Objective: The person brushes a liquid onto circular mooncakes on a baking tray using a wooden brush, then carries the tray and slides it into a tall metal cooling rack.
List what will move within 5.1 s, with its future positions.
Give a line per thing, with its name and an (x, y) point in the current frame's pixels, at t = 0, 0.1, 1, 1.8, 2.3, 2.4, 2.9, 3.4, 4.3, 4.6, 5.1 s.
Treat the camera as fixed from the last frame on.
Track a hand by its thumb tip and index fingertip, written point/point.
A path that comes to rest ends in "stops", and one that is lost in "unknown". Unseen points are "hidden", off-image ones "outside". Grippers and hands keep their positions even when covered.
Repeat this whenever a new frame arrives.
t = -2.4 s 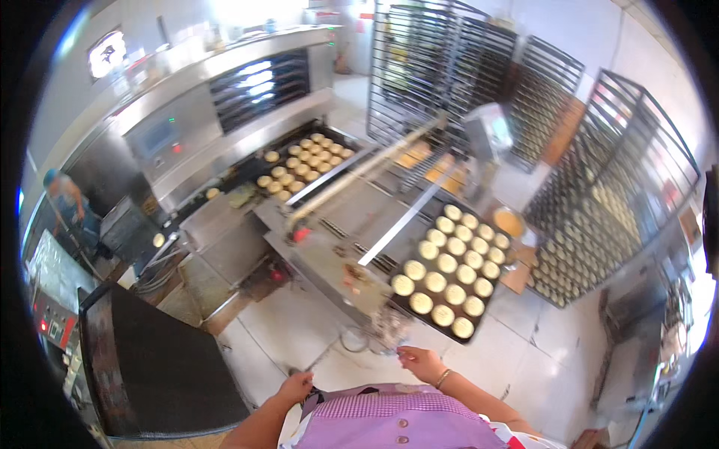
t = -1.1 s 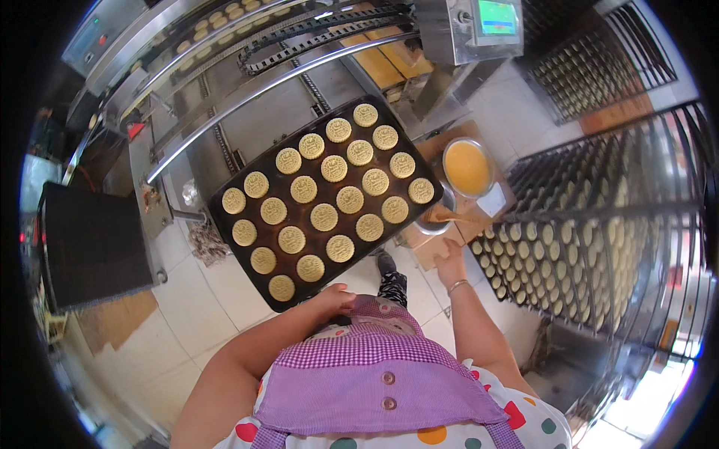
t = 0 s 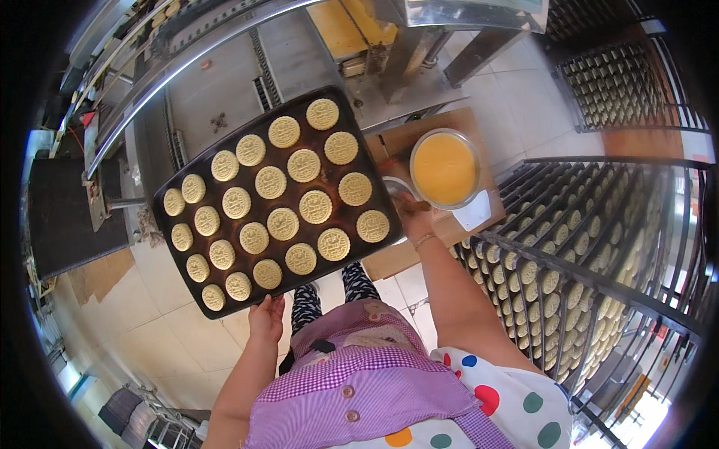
wooden pastry brush: (407, 198) (425, 196) (468, 197) (284, 145) (273, 147) (249, 160) (325, 135) (385, 145) (356, 148) (477, 169) (470, 188)
left hand: (268, 296)/(267, 292) (268, 297)/(266, 293) (272, 293)/(271, 290) (260, 324)/(258, 322) (244, 334)/(244, 332) (243, 333)/(242, 330) (238, 338)/(238, 335) (238, 334)/(237, 332) (262, 320)/(259, 316) (284, 320)/(280, 315) (297, 317)/(291, 310)
right hand: (398, 210)/(401, 193) (421, 200)/(429, 188) (457, 200)/(465, 188) (234, 168)/(240, 144) (216, 177)/(220, 153) (196, 188)/(200, 165) (258, 158)/(273, 156) (328, 161)/(338, 154) (324, 159)/(332, 140) (459, 168)/(469, 159) (455, 185)/(461, 182)

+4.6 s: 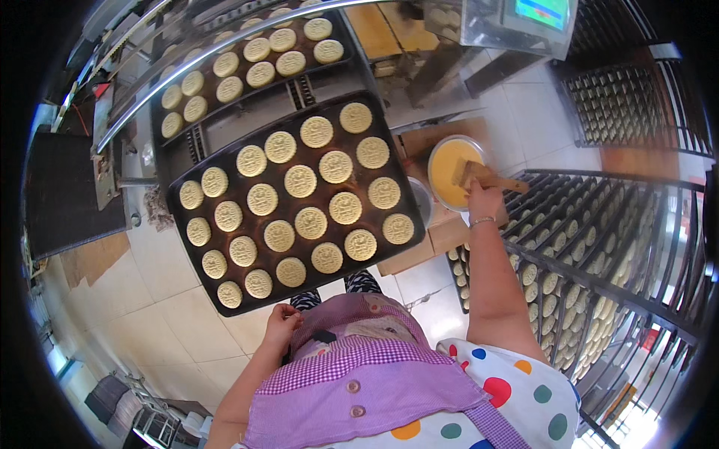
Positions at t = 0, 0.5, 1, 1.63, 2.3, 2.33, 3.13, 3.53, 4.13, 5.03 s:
wooden pastry brush: (485, 178) (479, 194) (471, 212) (327, 221) (345, 199) (366, 196) (399, 238) (403, 235) (451, 223) (187, 235)
left hand: (298, 315)/(294, 310) (314, 312)/(308, 304) (296, 317)/(290, 309) (263, 333)/(256, 326) (248, 342)/(242, 336) (248, 343)/(242, 336) (251, 339)/(244, 331) (256, 330)/(248, 322) (267, 330)/(258, 321) (243, 348)/(238, 344)
right hand: (474, 178)/(482, 170) (466, 192)/(471, 189) (462, 216)/(470, 203) (315, 227)/(322, 207) (329, 212)/(340, 204) (346, 207)/(355, 198) (375, 244)/(384, 236) (385, 240)/(392, 230) (428, 233)/(433, 221) (194, 252)/(197, 241)

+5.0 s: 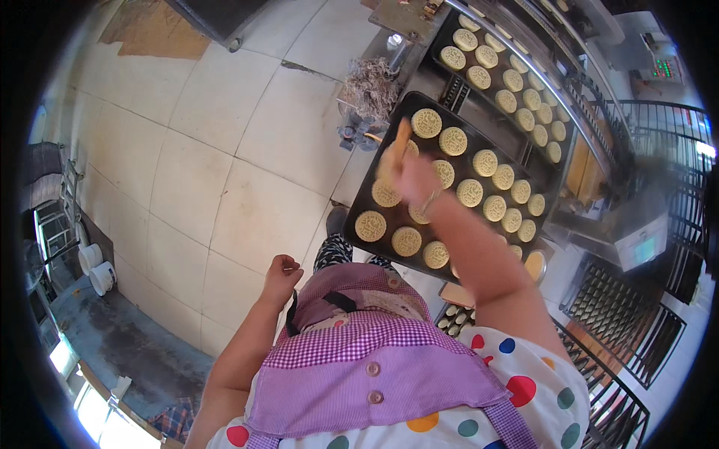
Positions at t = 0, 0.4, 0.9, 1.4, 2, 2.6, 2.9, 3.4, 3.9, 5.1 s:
black baking tray of mooncakes: (452, 189) (452, 189) (452, 189) (452, 189) (452, 189) (452, 189) (452, 189) (452, 189) (453, 198) (440, 258)
wooden pastry brush: (398, 148) (383, 191) (450, 162) (540, 211) (551, 202) (481, 290) (422, 258) (478, 277) (504, 299) hidden
left hand: (301, 271)/(293, 261) (310, 270)/(302, 259) (329, 270)/(321, 259) (363, 272)/(356, 259) (384, 283)/(377, 268) (362, 271)/(358, 254) (335, 263)/(332, 246) (323, 226)/(311, 212) (333, 185)/(325, 179) (369, 178)/(373, 187)
right hand: (392, 167)/(398, 160) (385, 197)/(390, 192) (455, 173)/(455, 173) (532, 217)/(533, 214) (548, 208)/(550, 208) (470, 285)/(474, 276) (421, 263)/(429, 251) (479, 279)/(477, 281) (506, 298)/(504, 292) (459, 368)/(445, 355)

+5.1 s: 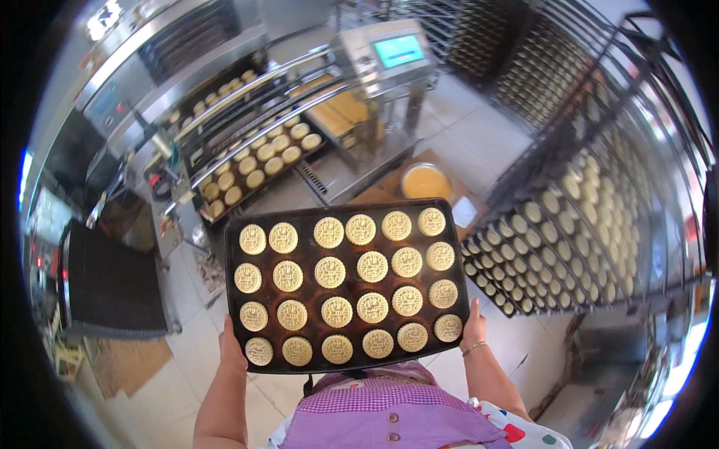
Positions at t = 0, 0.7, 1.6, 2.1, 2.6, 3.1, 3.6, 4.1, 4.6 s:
black baking tray of mooncakes: (345, 286) (388, 279) (440, 202) hidden hidden hidden hidden hidden hidden
black baking tray of mooncakes: (253, 157) (253, 157) (253, 157) (253, 157) (253, 157) (186, 270) (203, 280) stops
wooden pastry brush: hidden hidden hidden (224, 275) (250, 268) (259, 263) stops
left hand: (227, 316)/(245, 315) (234, 271)/(251, 256) (221, 269)/(234, 265) (195, 306)/(197, 304) (202, 304)/(205, 305) (207, 314)/(209, 312) (204, 297)/(204, 298) (215, 268)/(204, 258) (212, 268)/(204, 255)
right hand: (477, 298)/(462, 308) (494, 389)/(481, 383) (419, 278)/(418, 266) (246, 292)/(251, 291) (268, 279)/(277, 269) (273, 262)/(277, 258) (264, 263)/(263, 257) (261, 263)/(260, 260) (262, 267)/(260, 263)

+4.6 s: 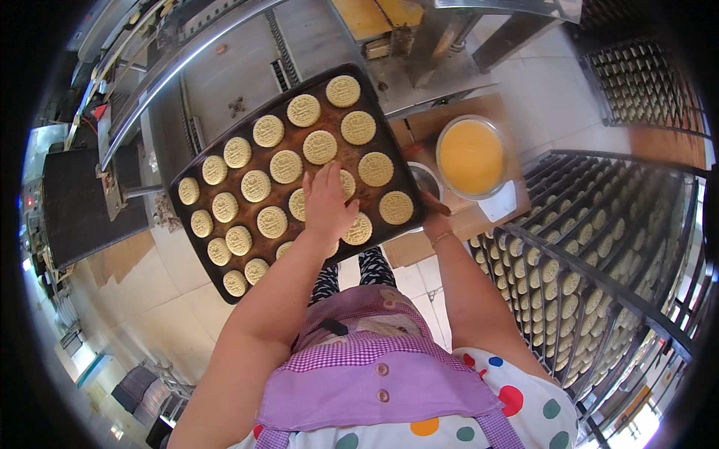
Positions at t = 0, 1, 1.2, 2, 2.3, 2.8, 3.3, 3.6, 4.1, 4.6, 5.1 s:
black baking tray of mooncakes: (290, 183) (294, 185) (292, 188) (290, 199) stops
wooden pastry brush: (434, 203) (496, 184) (479, 196) (279, 129) (266, 131) (334, 104) (280, 176) (305, 168) (392, 119) (502, 163) (495, 175)
left hand: (352, 201)/(340, 167) (281, 286)/(282, 284) (284, 284)/(281, 282) (273, 314)/(274, 310) (262, 318)/(262, 314) (254, 319)/(254, 314) (257, 316)/(256, 313) (267, 319)/(266, 315) (288, 318)/(286, 312) (316, 315)/(313, 307) (323, 315)/(317, 307)
right hand: (422, 204)/(418, 194) (485, 182)/(495, 174) (472, 201)/(483, 184) (276, 136)/(283, 121) (261, 142)/(265, 128) (321, 114)/(334, 107) (285, 184)/(292, 167) (306, 175)/(314, 158) (379, 134)/(388, 120) (489, 160)/(495, 158) (486, 175)/(495, 170)

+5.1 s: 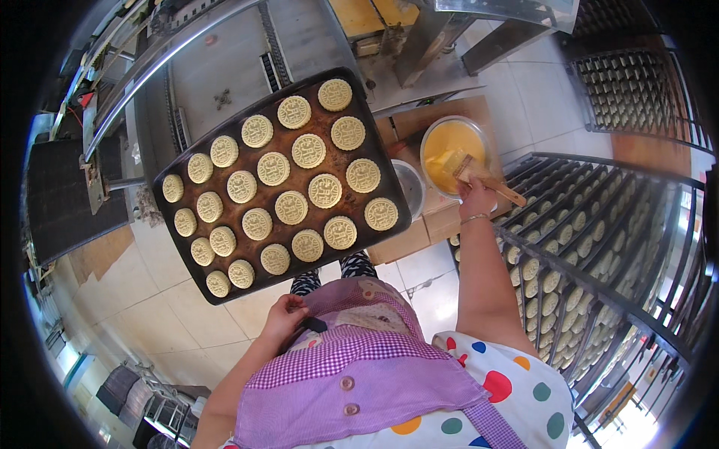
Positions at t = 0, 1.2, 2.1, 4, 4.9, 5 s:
wooden pastry brush: (481, 177) (371, 186) (278, 247) (157, 186) (240, 263) (257, 265)
left hand: (306, 311)/(301, 303) (252, 329)/(248, 321) (241, 331)/(238, 322) (243, 341)/(239, 335) (249, 325)/(244, 317) (251, 323)/(246, 314)
right hand: (471, 177)/(480, 172) (351, 192)/(368, 170) (271, 252)/(276, 240) (167, 199)/(167, 190) (236, 265)/(234, 255) (258, 259)/(254, 247)

